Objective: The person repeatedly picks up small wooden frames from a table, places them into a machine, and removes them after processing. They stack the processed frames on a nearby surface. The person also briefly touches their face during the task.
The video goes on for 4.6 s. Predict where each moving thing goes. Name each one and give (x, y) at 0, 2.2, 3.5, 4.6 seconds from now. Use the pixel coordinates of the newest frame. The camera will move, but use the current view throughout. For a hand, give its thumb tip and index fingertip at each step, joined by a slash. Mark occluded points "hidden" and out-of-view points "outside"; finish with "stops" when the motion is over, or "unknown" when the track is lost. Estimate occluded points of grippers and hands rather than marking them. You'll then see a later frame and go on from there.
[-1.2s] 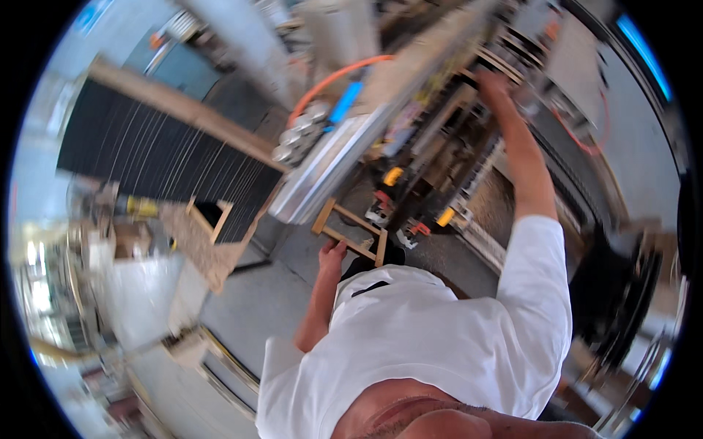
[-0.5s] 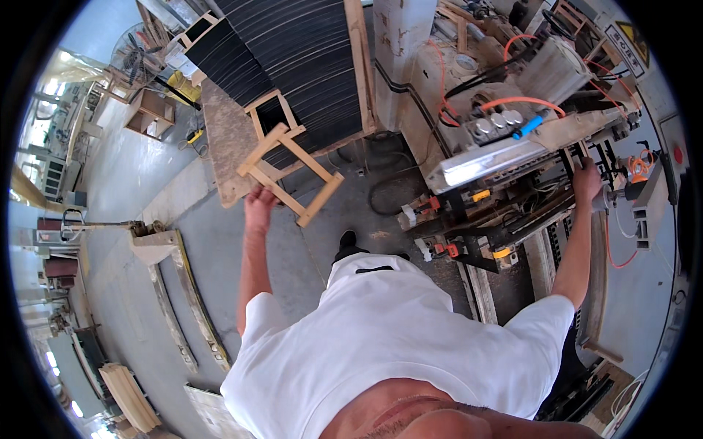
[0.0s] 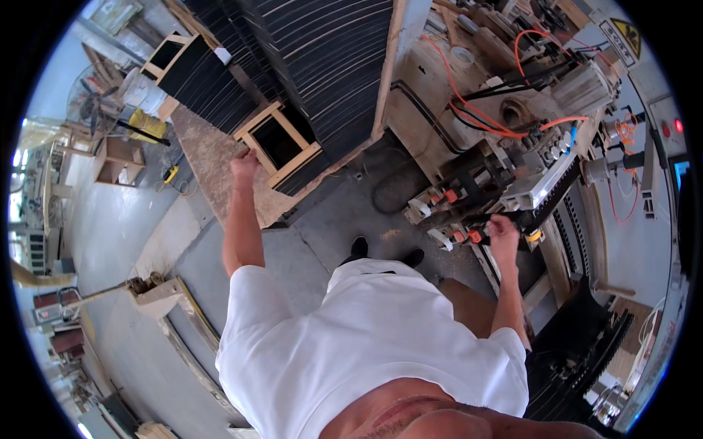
small wooden frame: hidden (572, 135) (550, 187) (469, 220)
small wooden frame: hidden hidden (565, 187) (578, 145)
left hand: (256, 147)/(255, 147) (566, 157)/(560, 162) (534, 183)/(536, 181) (437, 213)/(438, 207)

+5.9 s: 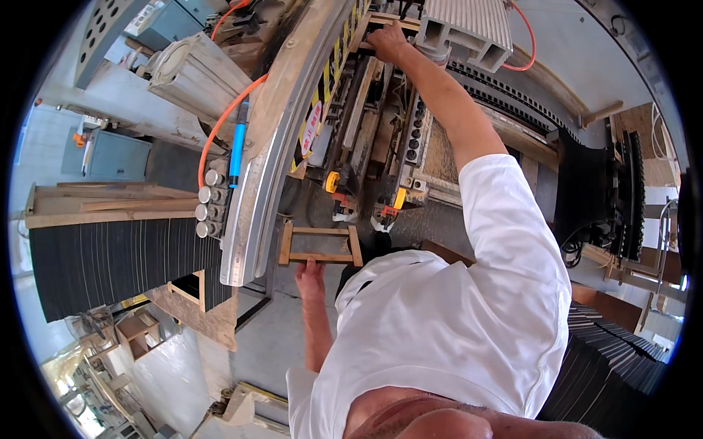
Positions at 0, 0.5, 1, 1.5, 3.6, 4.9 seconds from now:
small wooden frame: (320, 245) (311, 258) (232, 301) (185, 281) (184, 290) (184, 290)
small wooden frame: (390, 33) (395, 30) (387, 36) hidden (394, 43) (394, 131)
left hand: (309, 259)/(309, 254) (306, 269)/(306, 265) (234, 317)/(233, 310) (180, 294)/(182, 292) (378, 108)/(381, 108) (374, 142)/(376, 131)
right hand: (382, 46)/(374, 45) (387, 47)/(381, 44) (382, 46)/(384, 33) (343, 231)/(343, 223) outside (396, 146)/(399, 135)

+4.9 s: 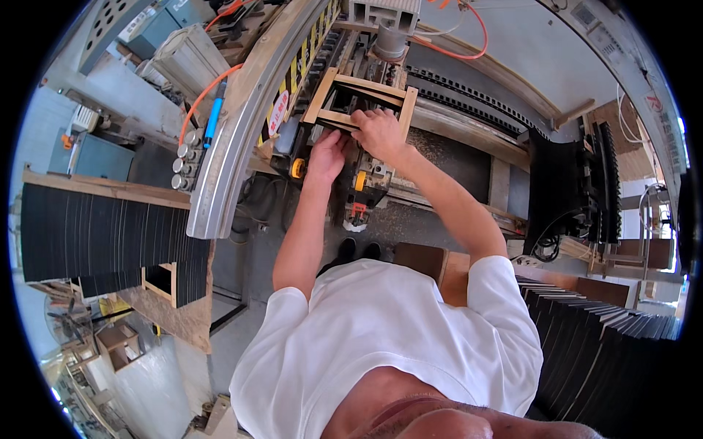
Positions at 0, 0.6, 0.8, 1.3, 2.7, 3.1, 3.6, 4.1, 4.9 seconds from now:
small wooden frame: (353, 116) (315, 204) (298, 224) (276, 234) (280, 242) (284, 254) (263, 269) (165, 302) (154, 280)
small wooden frame: (361, 104) (351, 78) (356, 71) (362, 47) (360, 40) (357, 38) (362, 33) (359, 37) (353, 44)
left hand: (338, 132)/(340, 123) (296, 227)/(297, 213) (284, 246)/(285, 231) (260, 249)/(261, 240) (275, 255)/(273, 250) (280, 262)/(279, 261) (265, 280)/(265, 278) (164, 322)/(164, 317) (183, 280)/(172, 275)
right hand: (357, 133)/(359, 123) (353, 99)/(346, 87) (352, 88)/(346, 79) (353, 63)/(350, 54) (353, 48)/(349, 51) (354, 53)/(350, 47) (357, 50)/(356, 49) (329, 120)/(329, 108) (330, 274)/(333, 268)

